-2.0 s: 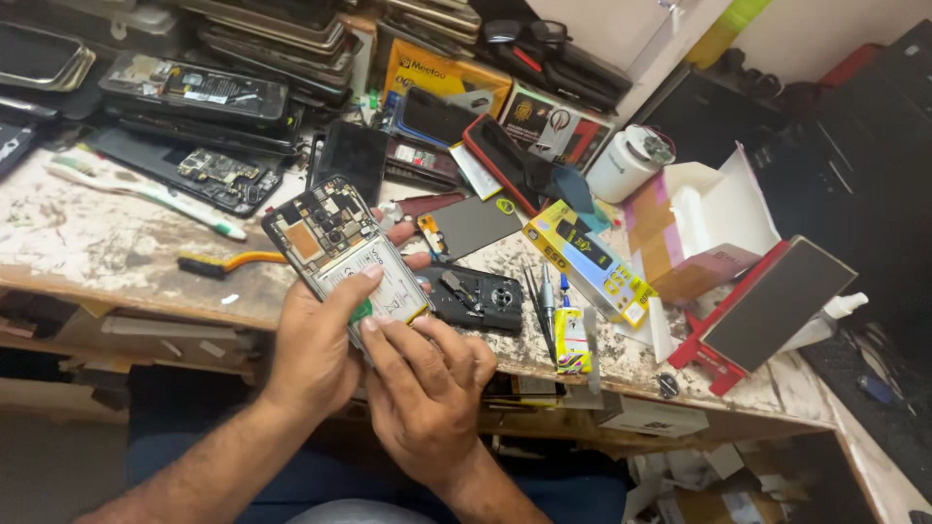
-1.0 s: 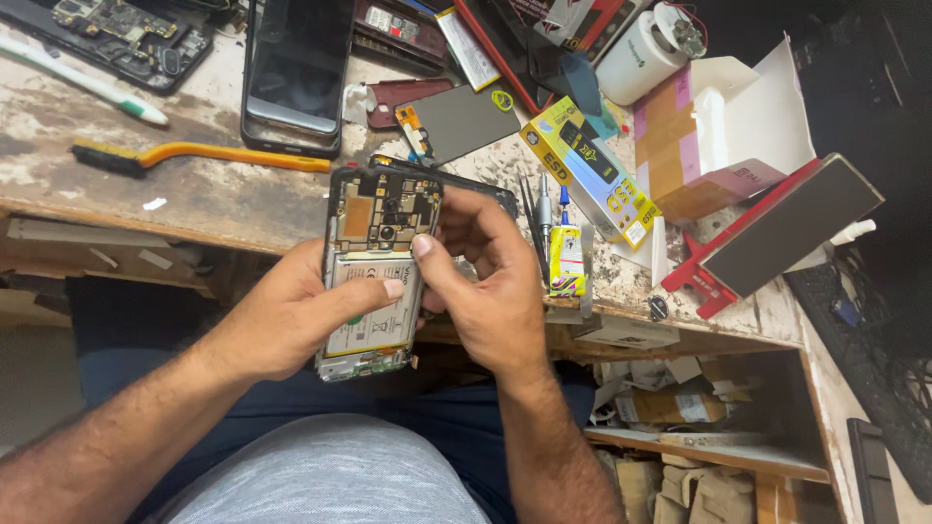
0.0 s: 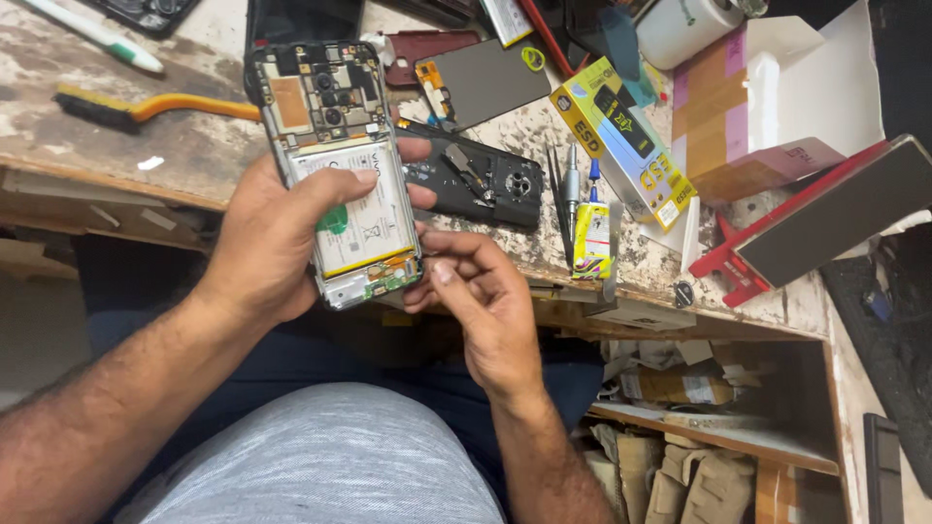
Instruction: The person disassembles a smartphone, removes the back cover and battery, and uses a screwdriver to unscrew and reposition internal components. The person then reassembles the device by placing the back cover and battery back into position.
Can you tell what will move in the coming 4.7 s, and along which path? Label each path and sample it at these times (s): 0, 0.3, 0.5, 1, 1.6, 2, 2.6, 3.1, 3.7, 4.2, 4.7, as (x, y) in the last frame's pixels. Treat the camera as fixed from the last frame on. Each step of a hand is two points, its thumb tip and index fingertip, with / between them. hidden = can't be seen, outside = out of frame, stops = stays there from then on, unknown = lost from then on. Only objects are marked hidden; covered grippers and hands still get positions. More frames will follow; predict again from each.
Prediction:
opened smartphone with exposed battery: (338, 175) (332, 175) (323, 176) (355, 204) (392, 236) (403, 242) (365, 191) (343, 193) (322, 198) stops
left hand: (361, 179)/(393, 125) (362, 187)/(397, 135) (366, 195)/(390, 122) (383, 221)/(418, 177) (413, 262)/(443, 244) (421, 269)/(449, 259) (391, 201)/(423, 145) (382, 214)/(406, 141) (362, 207)/(374, 127) (365, 221)/(367, 139) (369, 211)/(369, 127)
right hand: (438, 270)/(428, 243) (426, 275)/(428, 245) (427, 275)/(430, 247) (447, 254)/(465, 214) (448, 226)/(457, 207) (453, 230)/(466, 223) (451, 286)/(451, 265) (442, 277)/(441, 255) (443, 272)/(434, 242) (438, 259)/(433, 238) (433, 254)/(431, 236)

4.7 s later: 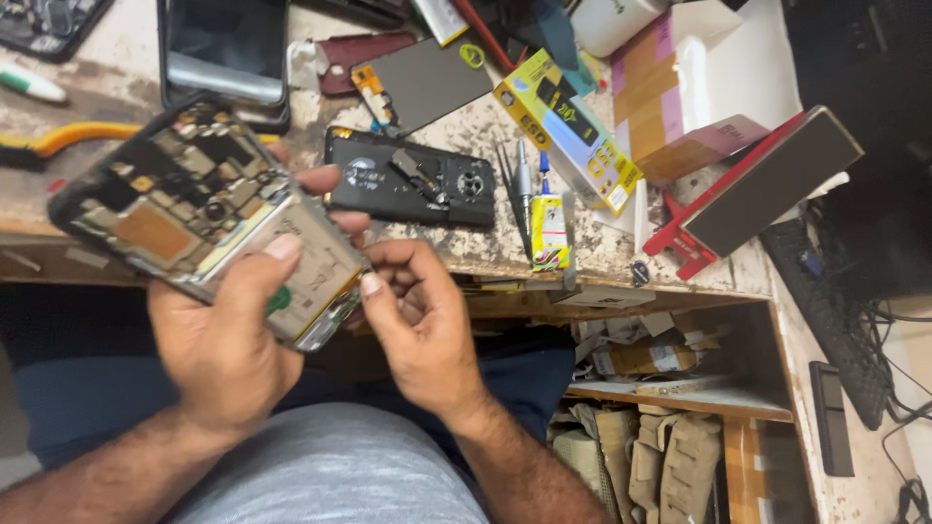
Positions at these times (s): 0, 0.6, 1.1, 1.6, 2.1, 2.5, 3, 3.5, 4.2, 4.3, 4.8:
opened smartphone with exposed battery: (233, 233) (229, 207) (255, 190) (265, 190) (263, 185) (250, 180) (298, 206) (298, 211) (305, 217) stops
black motherboard cover with camera cutouts: (463, 185) (463, 185) (463, 185) (463, 185) (463, 185) (463, 185) (463, 185) (467, 198) (449, 195) (445, 203) (482, 208)
left hand: (281, 249)/(269, 159) (258, 223)/(270, 153) (277, 198)/(267, 148) (289, 197)/(272, 146) (287, 192)/(270, 141) (273, 178)/(259, 126) (318, 217)/(309, 149) (320, 221)/(307, 151) (325, 227)/(316, 161) stops
right hand: (367, 278)/(363, 259) (357, 296)/(362, 260) (400, 272)/(401, 241) (348, 288)/(358, 246) (352, 293)/(370, 235) (444, 303)/(450, 261) (487, 257)/(502, 210) (454, 216)/(517, 183) (478, 218)/(495, 198) (472, 229)/(487, 214) (513, 193)/(521, 170)

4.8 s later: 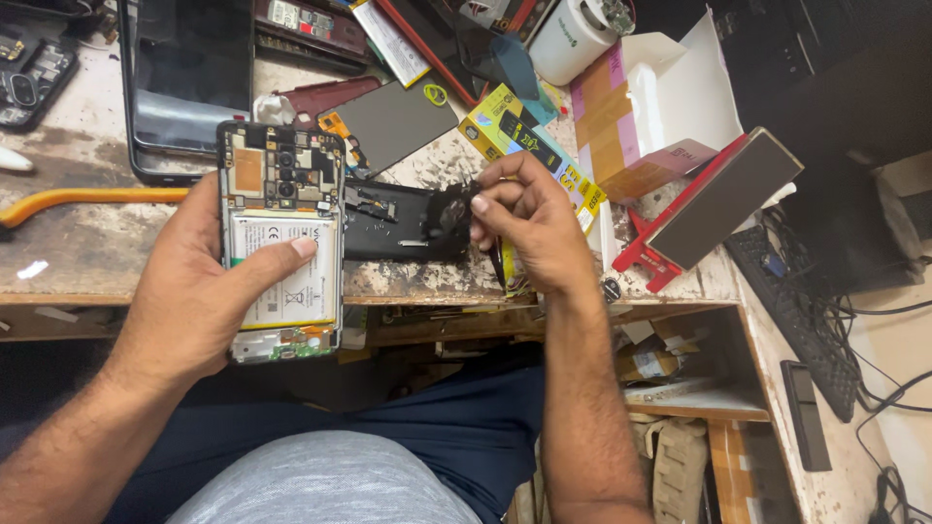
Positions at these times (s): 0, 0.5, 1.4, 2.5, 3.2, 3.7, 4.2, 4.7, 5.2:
opened smartphone with exposed battery: (282, 242) (299, 246) (299, 255) (299, 261) (294, 260) (292, 265) stops
black motherboard cover with camera cutouts: (450, 218) (442, 217) (405, 225) (395, 229) (388, 232) (370, 232) (313, 203) stops
left hand: (301, 248)/(290, 188) (314, 249)/(298, 176) (314, 260)/(306, 189) (315, 266)/(308, 186) (312, 265)/(307, 187) (312, 270)/(307, 191) (319, 273)/(307, 186) (304, 267)/(303, 184) (251, 206)/(299, 187)
right hand: (477, 202)/(483, 181) (463, 208)/(470, 177) (418, 245)/(352, 229) (408, 253)/(338, 243) (395, 266)/(313, 235) (405, 227)/(399, 193) (340, 194)/(346, 167) (333, 188)/(337, 161) (333, 181)/(337, 162)

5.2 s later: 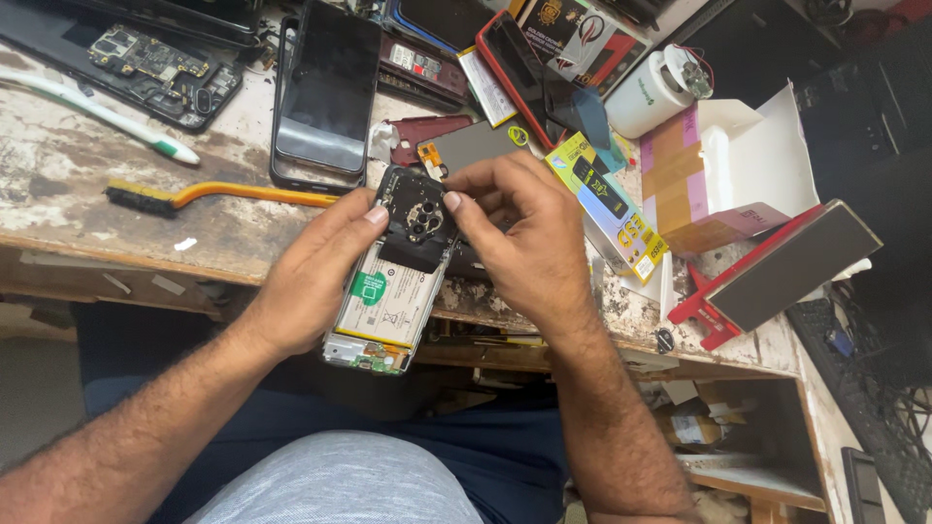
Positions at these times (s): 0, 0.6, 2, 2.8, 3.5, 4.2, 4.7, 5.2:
opened smartphone with exposed battery: (393, 271) (396, 272) (380, 222) (374, 218) (373, 219) (375, 208) (379, 209) (377, 199)
black motherboard cover with camera cutouts: (417, 218) (416, 220) (371, 160) (360, 155) (359, 158) (356, 152) (362, 151) (357, 143)
small black loudspeaker module: hidden hidden (451, 228) (471, 206) (498, 236) (514, 227) (524, 227) (494, 261)
left hand: (376, 212)/(412, 202) (383, 223)/(417, 203) (361, 194)/(357, 120) (352, 193)/(342, 118) (352, 194)/(344, 119) (354, 191)/(335, 115) (360, 197)/(344, 115) (355, 189)/(332, 115)
right hand: (450, 201)/(456, 185) (459, 198)/(466, 164) (484, 245)/(487, 233) (494, 208)/(498, 201) (495, 242)/(495, 222) (501, 234)/(506, 209) (509, 234)/(510, 213) (460, 265)/(477, 252)

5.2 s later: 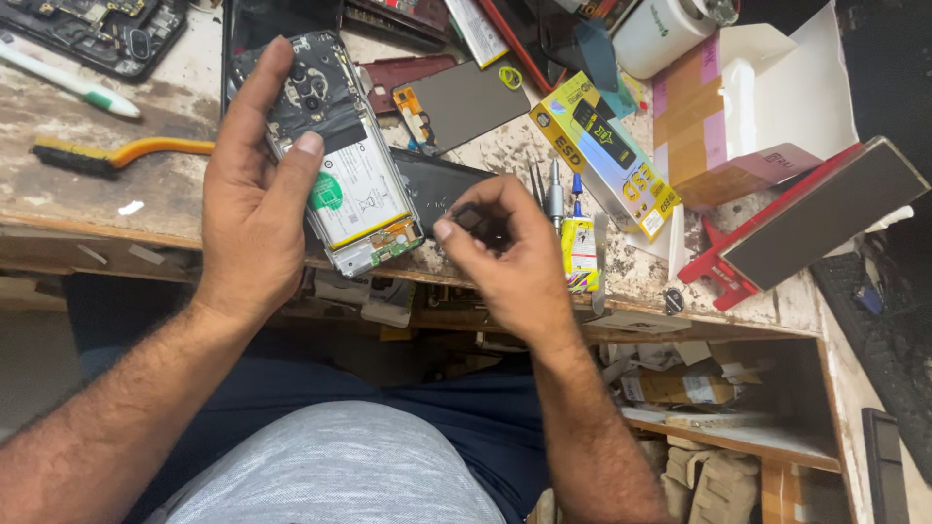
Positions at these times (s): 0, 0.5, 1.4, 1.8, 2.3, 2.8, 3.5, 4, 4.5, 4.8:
black motherboard cover with camera cutouts: (313, 90) (309, 95) (306, 96) (308, 97) (302, 94) (301, 94) (298, 89) (300, 90) (311, 95) (336, 89)
small black loudspeaker module: (478, 223) (441, 230) (360, 258) (359, 259) (355, 257) (344, 263) (347, 257) (369, 246) (382, 246) (397, 247)
left hand: (315, 144)/(282, 56) (310, 157)/(270, 66) (313, 152)/(278, 68) (314, 152)/(279, 69) (311, 149)/(277, 69) (309, 146)/(272, 65) (304, 147)/(270, 67) (308, 144)/(271, 64) (317, 148)/(280, 66) (350, 172)/(308, 48)
right hand: (441, 228)/(460, 213) (406, 233)/(436, 225) (381, 255)/(376, 243) (376, 253)/(374, 238) (368, 254)/(361, 233) (358, 265)/(349, 238) (365, 273)/(340, 244) (401, 243)/(424, 181) (371, 261)/(400, 191) (385, 259)/(415, 192)

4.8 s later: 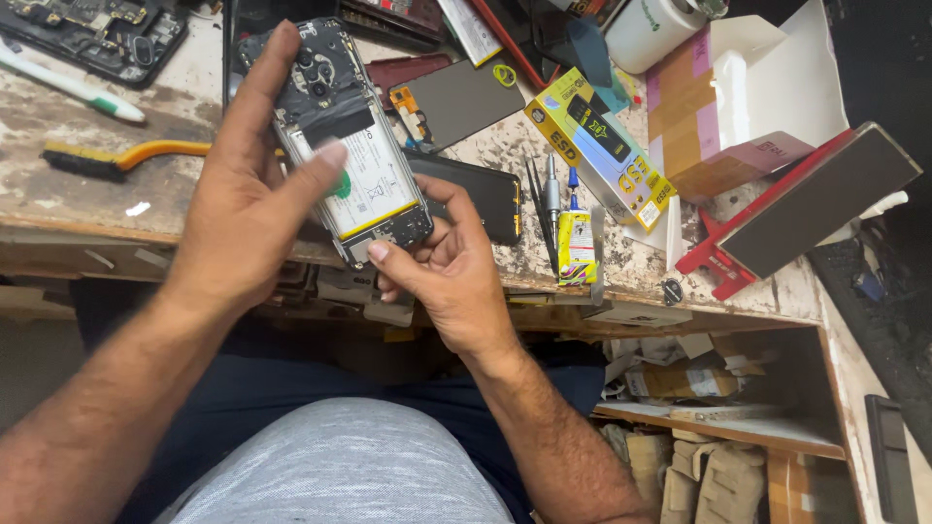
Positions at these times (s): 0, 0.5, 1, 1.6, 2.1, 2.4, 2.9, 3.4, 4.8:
opened smartphone with exposed battery: (345, 146) (348, 141) (337, 143) (328, 149) (329, 144) (323, 142) (330, 146) (326, 130) (299, 123)
black motherboard cover with camera cutouts: (316, 79) (320, 73) (311, 80) (298, 84) (299, 79) (293, 76) (298, 78) (293, 62) (260, 56)
small black loudspeaker module: (386, 237) (388, 229) (380, 231) (375, 237) (375, 235) (372, 235) (380, 237) (381, 225) (359, 209)
silver precision screwdriver: (552, 192) (552, 192) (552, 192) (545, 169) (648, 142) (555, 212) (464, 238) (458, 234) (452, 228)
left hand: (335, 162)/(285, 37) (356, 217)/(282, 27) (350, 221)/(272, 32) (352, 228)/(257, 38) (347, 227)/(248, 37) (346, 224)/(244, 32) (356, 230)/(246, 34) (361, 233)/(263, 44) (356, 218)/(272, 51)
right hand: (375, 249)/(403, 182) (397, 264)/(423, 179) (544, 193)/(556, 175) (541, 188)/(553, 165) (668, 134)/(696, 92) (501, 214)/(503, 181) (414, 238)/(415, 216) (411, 234)/(415, 211) (480, 230)/(504, 197)

